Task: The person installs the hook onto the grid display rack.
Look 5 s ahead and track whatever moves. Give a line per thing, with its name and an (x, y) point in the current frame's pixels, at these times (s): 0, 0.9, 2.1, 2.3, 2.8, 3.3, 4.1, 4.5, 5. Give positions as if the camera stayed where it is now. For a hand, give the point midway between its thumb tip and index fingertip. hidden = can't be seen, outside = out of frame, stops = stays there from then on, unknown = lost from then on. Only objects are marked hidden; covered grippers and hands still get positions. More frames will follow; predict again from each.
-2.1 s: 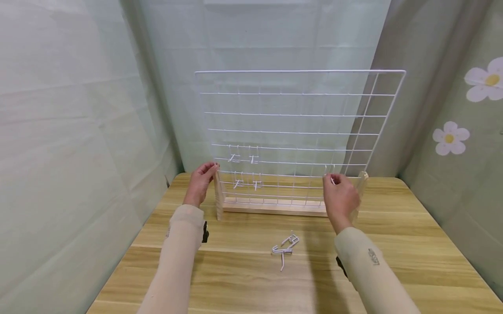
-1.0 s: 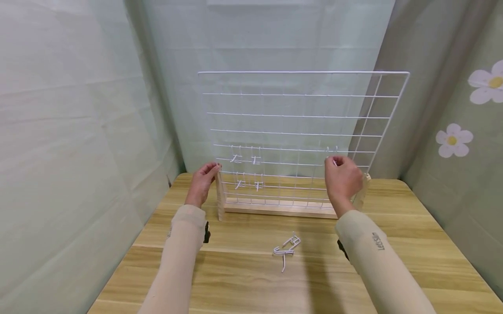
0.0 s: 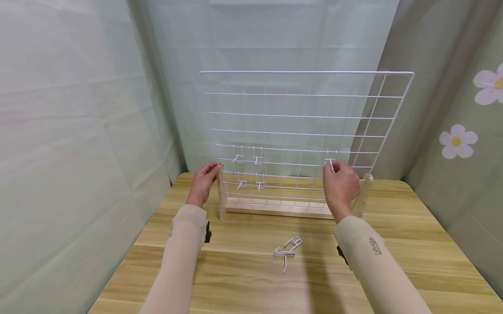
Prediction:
right hand: (323, 164) (325, 164) (320, 185) (318, 191) (308, 204) (299, 216) (292, 234) stops

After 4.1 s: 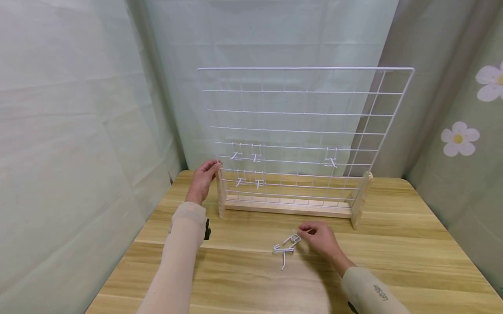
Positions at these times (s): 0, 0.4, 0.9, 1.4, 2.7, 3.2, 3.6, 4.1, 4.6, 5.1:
white wire hook: (293, 240) (292, 240) (294, 237) (295, 235) (292, 235) (294, 232) (298, 224) (311, 211) (334, 200) (351, 181)
right hand: (291, 232) (286, 236) (287, 234) (289, 233) (285, 238) (286, 234) (291, 227) (305, 214) (328, 203) (345, 183)

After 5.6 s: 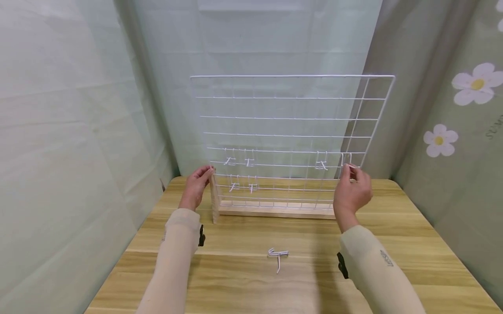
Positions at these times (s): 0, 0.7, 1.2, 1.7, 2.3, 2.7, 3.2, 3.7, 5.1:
right hand: (341, 165) (338, 159) (332, 166) (329, 174) (326, 183) (317, 190) (303, 202) (289, 215) (277, 254)

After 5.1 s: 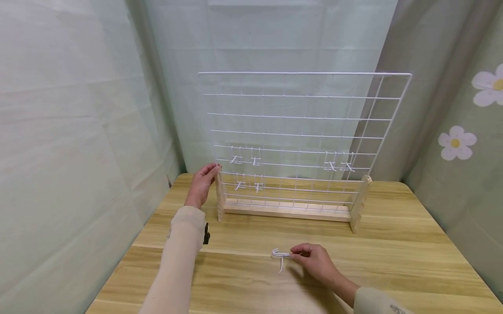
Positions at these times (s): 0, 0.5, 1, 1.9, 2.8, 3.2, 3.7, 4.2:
white wire hook: (282, 256) (279, 256) (280, 256) (281, 255) (280, 255) (280, 255) (281, 251) (282, 244)
right hand: (282, 255) (276, 264) (276, 252) (277, 253) (274, 257) (274, 258) (274, 254) (275, 246)

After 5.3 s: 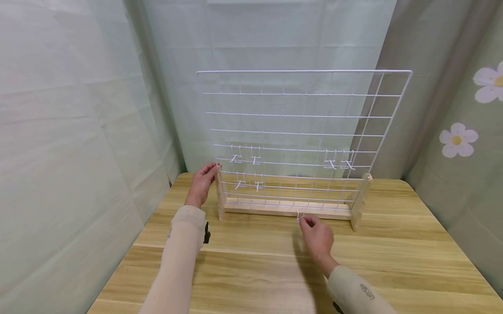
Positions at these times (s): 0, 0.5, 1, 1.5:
white wire hook: (300, 217) (313, 207) (328, 195) (340, 186)
right hand: (293, 220) (307, 208) (321, 199) (332, 190)

